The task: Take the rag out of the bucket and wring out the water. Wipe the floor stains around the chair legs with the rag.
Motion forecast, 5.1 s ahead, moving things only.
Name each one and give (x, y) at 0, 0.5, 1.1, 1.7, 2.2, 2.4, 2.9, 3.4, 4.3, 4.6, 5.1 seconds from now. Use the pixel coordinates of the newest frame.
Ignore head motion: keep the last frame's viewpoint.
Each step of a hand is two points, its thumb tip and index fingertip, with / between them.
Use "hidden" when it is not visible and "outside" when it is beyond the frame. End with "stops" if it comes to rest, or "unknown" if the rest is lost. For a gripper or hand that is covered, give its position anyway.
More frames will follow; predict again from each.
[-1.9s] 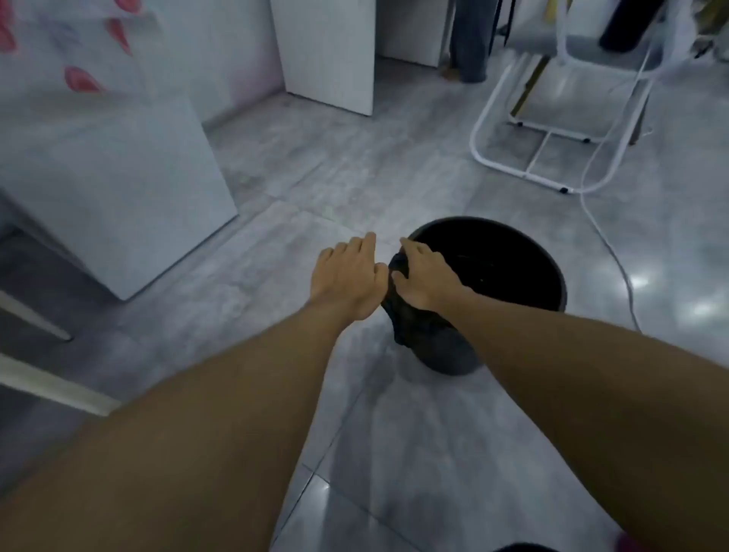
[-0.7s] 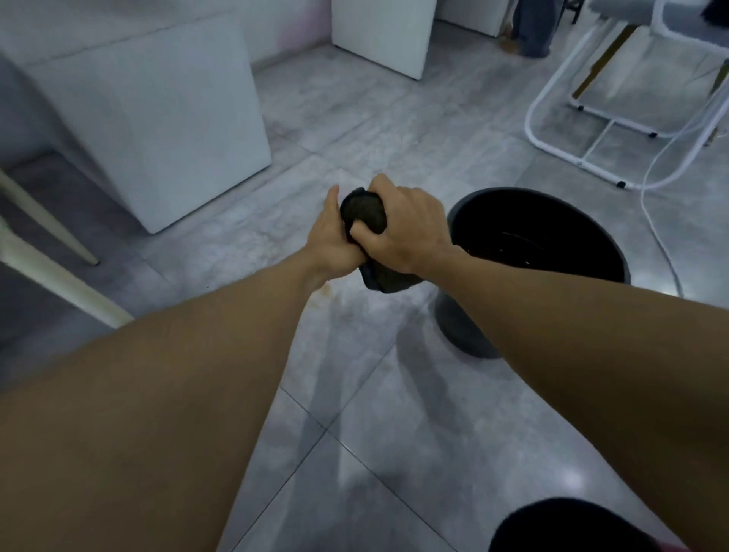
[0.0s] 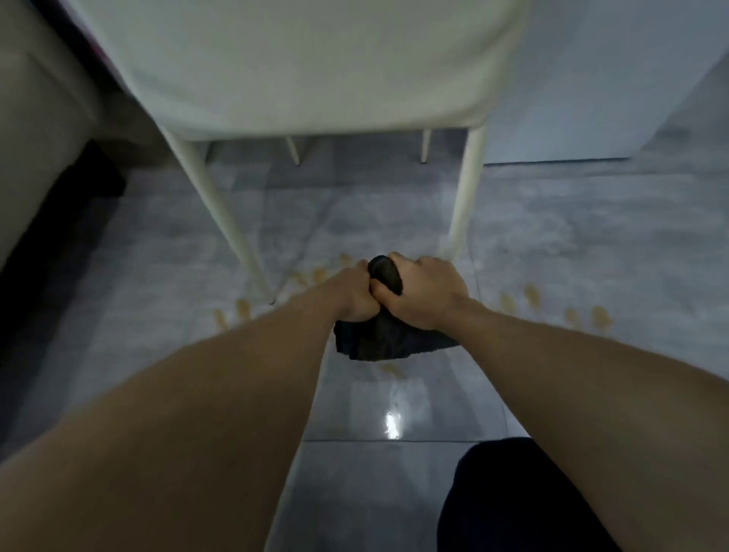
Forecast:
dark green rag: (390, 321) (260, 364) (258, 351) (240, 345) (215, 320) (207, 349) (226, 361) (297, 339) (357, 285) (324, 258) (318, 280)
left hand: (374, 303)/(373, 276) (237, 367)/(217, 337) (199, 368)/(174, 355) (183, 380)/(145, 374) (178, 381)/(152, 370) (170, 381)/(150, 371) (182, 380)/(164, 360) (205, 369)/(195, 355) (284, 315)/(267, 304) (284, 315)/(265, 302) (279, 314)/(263, 296)
right hand: (371, 282)/(392, 277) (243, 351)/(262, 319) (212, 386)/(240, 341) (203, 382)/(235, 321) (172, 352)/(192, 316) (177, 375)/(185, 348) (198, 392)/(196, 361) (272, 359)/(279, 327) (330, 290)/(347, 276) (303, 254)/(315, 247) (294, 293)/(296, 274)

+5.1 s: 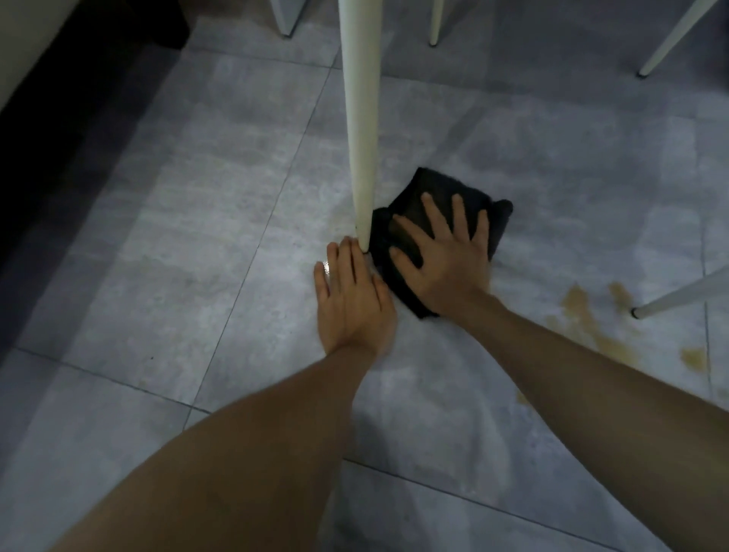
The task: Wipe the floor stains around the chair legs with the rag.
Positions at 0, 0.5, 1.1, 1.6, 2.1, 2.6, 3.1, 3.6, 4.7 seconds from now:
dark green rag: (437, 237) (456, 263) (483, 206) (486, 258) (563, 263) (565, 258) (600, 208) (513, 226) outside
left hand: (372, 275)/(351, 242) (373, 277)/(346, 243) (380, 276)/(345, 240) (384, 277)/(354, 245) (466, 295)/(458, 256) (460, 291)/(454, 252) (457, 289)/(447, 249) (442, 287)/(423, 243) (646, 386)/(642, 344)
right hand: (397, 249)/(402, 219) (421, 277)/(423, 245) (437, 211)/(456, 179) (441, 269)/(450, 231) (521, 268)/(537, 234) (517, 258)/(536, 232) (557, 178)/(579, 171) (469, 234)/(490, 198) (713, 377)/outside

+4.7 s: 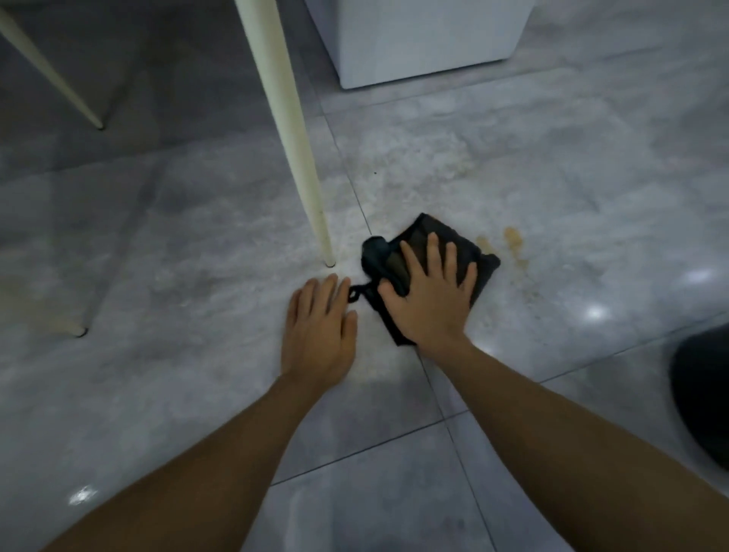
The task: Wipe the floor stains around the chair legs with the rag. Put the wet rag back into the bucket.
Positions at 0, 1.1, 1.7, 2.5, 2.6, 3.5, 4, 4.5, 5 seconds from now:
dark green rag: (426, 273) (442, 274) (547, 277) (347, 384) (360, 418) (159, 492) (200, 480) (357, 347) outside
left hand: (349, 311)/(341, 282) (390, 294)/(378, 261) (400, 289)/(380, 258) (267, 350)/(265, 318) (240, 355)/(233, 325) (40, 505)/(46, 471) (174, 483)/(154, 475) (328, 344)/(329, 315) outside
right hand: (383, 280)/(404, 245) (415, 285)/(420, 255) (502, 278)/(524, 252) (313, 415)/(317, 359) (324, 466)/(321, 401) outside/(119, 480) (201, 417)/(227, 419) (372, 303)/(400, 319) outside

